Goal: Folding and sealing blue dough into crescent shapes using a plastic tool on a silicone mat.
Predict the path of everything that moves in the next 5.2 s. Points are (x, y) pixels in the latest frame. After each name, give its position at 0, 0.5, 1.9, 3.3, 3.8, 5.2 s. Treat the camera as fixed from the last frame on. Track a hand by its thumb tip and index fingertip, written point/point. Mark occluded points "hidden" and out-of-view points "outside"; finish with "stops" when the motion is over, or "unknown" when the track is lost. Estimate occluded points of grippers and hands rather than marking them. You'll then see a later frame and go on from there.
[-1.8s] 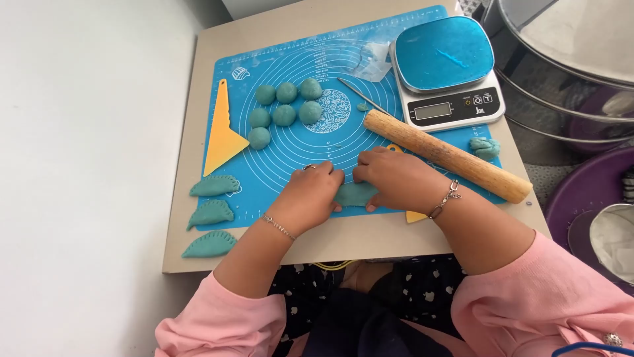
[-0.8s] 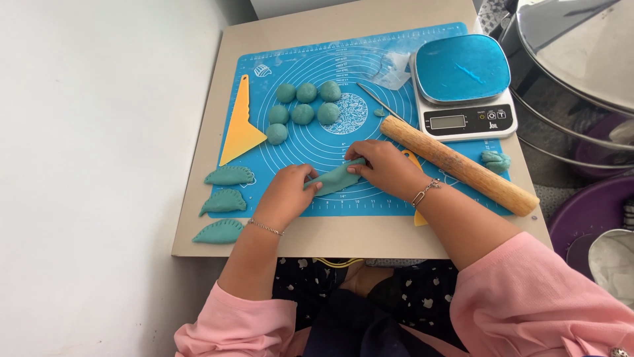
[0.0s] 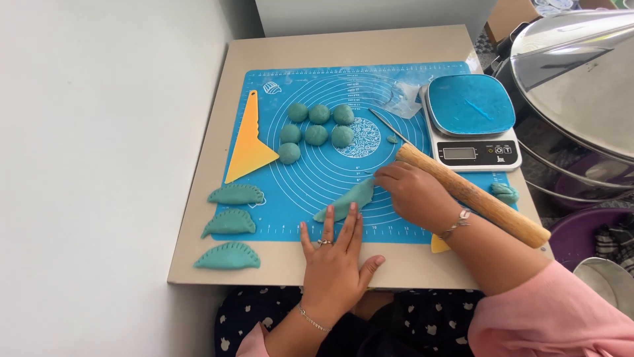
small yellow plastic scraper: (438, 242) (438, 242) (438, 242) (438, 242) (438, 242) (372, 190)
left hand: (383, 255)/(362, 213) (384, 255)/(350, 210) (379, 254)/(350, 210) (378, 253)/(347, 210) (378, 254)/(347, 210) (331, 232)/(325, 219)
right hand: (393, 185)/(373, 180) (411, 210)/(375, 203) (397, 218)/(357, 210) (402, 206)/(364, 210) (399, 199)/(378, 194) (387, 209)/(395, 192)

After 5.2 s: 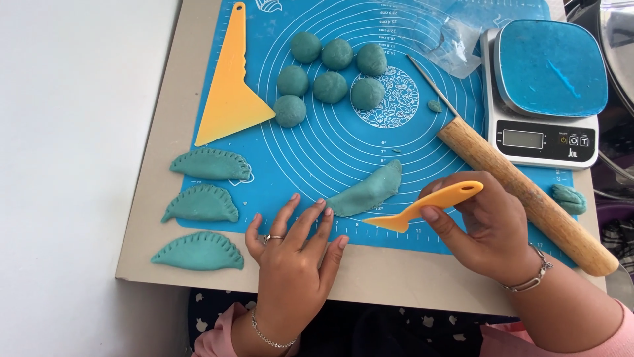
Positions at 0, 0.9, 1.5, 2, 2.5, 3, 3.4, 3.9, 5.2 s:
small yellow plastic scraper: (424, 206) (386, 183) (392, 197) (385, 200) (375, 212) (371, 211) (409, 182) (396, 197) (390, 192)
left hand: (344, 240)/(335, 218) (340, 241)/(324, 218) (349, 241)/(340, 216) (357, 247)/(347, 221) (355, 244)/(342, 218) (354, 245)/(342, 217) (354, 245)/(343, 220) (360, 250)/(351, 216) (360, 251)/(351, 215)
right hand: (424, 215)/(438, 191) (403, 183)/(405, 158) (397, 201)/(395, 188) (390, 196)/(385, 190) (383, 208)/(376, 209) (376, 207)/(371, 208) (415, 171)/(415, 161) (403, 188)/(394, 190) (403, 181)/(389, 184)

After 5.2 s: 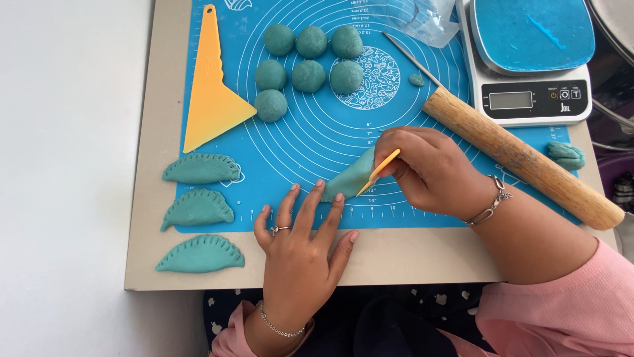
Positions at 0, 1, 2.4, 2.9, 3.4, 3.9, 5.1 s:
small yellow plastic scraper: (377, 172) (407, 145) (395, 150) (421, 133) (404, 144) (399, 150) (426, 124)
right hand: (389, 159)/(375, 164) (411, 132)/(408, 128) (406, 137)/(392, 141) (431, 116)/(421, 118) (415, 128)/(401, 132) (407, 134)/(396, 141) (426, 132)/(419, 114)

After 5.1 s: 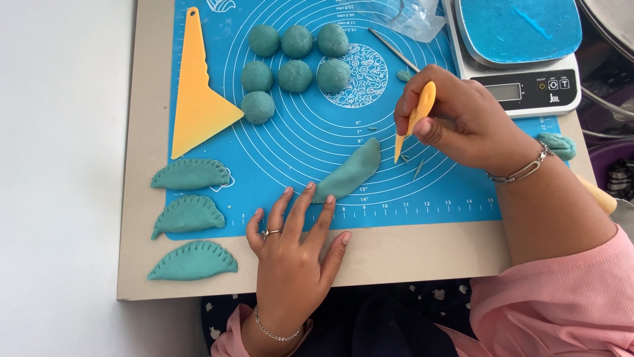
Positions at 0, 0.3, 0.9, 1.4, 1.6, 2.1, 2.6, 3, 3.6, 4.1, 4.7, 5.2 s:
small yellow plastic scraper: (413, 121) (403, 127) (397, 102) (413, 131) (421, 137) (419, 137) (551, 84) (490, 103) (395, 146) (392, 147) (389, 148) (400, 143)
thin blue dough trimmings: (413, 166) (413, 166) (413, 166) (415, 167) (426, 174) (429, 173) (444, 176) stops
left hand: (348, 236)/(335, 202) (338, 229)/(323, 203) (334, 226)/(318, 203) (335, 227)/(319, 202) (335, 227)/(319, 202) (335, 227)/(319, 202) (332, 224)/(317, 202) (327, 224)/(317, 203) (321, 222)/(312, 205) stops
right hand: (413, 129)/(406, 111) (401, 140)/(394, 123) (391, 101)/(398, 93) (390, 131)/(412, 112) (394, 131)/(416, 119) (392, 133)/(414, 124) outside/(595, 33) (504, 60)/(487, 74) (376, 151)/(392, 138) (376, 153)/(391, 140) (370, 156)/(387, 141) (381, 144)/(399, 134)

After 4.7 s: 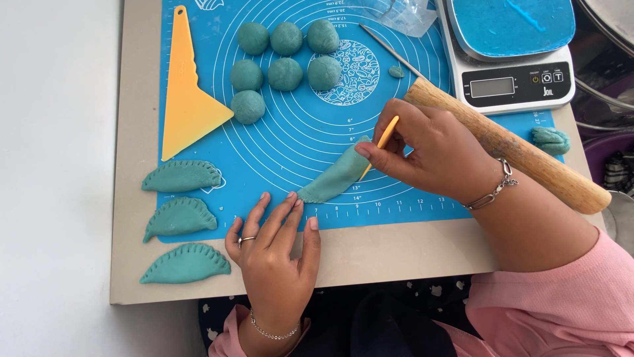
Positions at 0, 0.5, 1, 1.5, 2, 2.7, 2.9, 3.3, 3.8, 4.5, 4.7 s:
small yellow plastic scraper: (379, 147) (390, 141) (387, 143) (383, 145) (414, 123) (401, 130) (390, 134) (386, 143) (386, 144) (378, 160) (369, 169)
left hand: (313, 222)/(303, 205) (313, 223)/(304, 205) (314, 223)/(304, 206) (313, 222)/(304, 205) (315, 222)/(304, 205) (313, 222)/(303, 202) (315, 222)/(304, 204) (313, 222)/(304, 204) (311, 221)/(300, 204) (303, 229)/(308, 204) (293, 233)/(301, 204)
right hand: (361, 155)/(378, 140) (371, 143)/(390, 132) (368, 147)/(387, 133) (366, 150)/(383, 135) (400, 100)/(413, 105) (391, 116)/(394, 115) (385, 124)/(384, 122) (368, 141)/(383, 130) (366, 145)/(383, 135) (356, 165)/(375, 151) (350, 182)/(372, 163)

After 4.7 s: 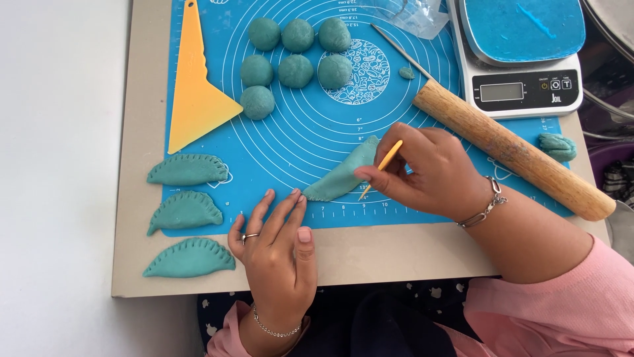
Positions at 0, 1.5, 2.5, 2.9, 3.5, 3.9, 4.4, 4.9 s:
small yellow plastic scraper: (380, 169) (367, 173) (389, 121) (393, 115) (402, 115) stops
left hand: (303, 230)/(309, 201) (320, 235)/(314, 196) (345, 229)/(311, 195) (354, 230)/(314, 193) (338, 231)/(305, 190) (327, 228)/(296, 195) (324, 224)/(296, 193) (306, 226)/(284, 191)
right hand: (360, 181)/(382, 163) (368, 165)/(372, 148) (373, 130)/(365, 130) (385, 151)/(376, 138) (335, 221)/(310, 190) (330, 224)/(306, 195) stops

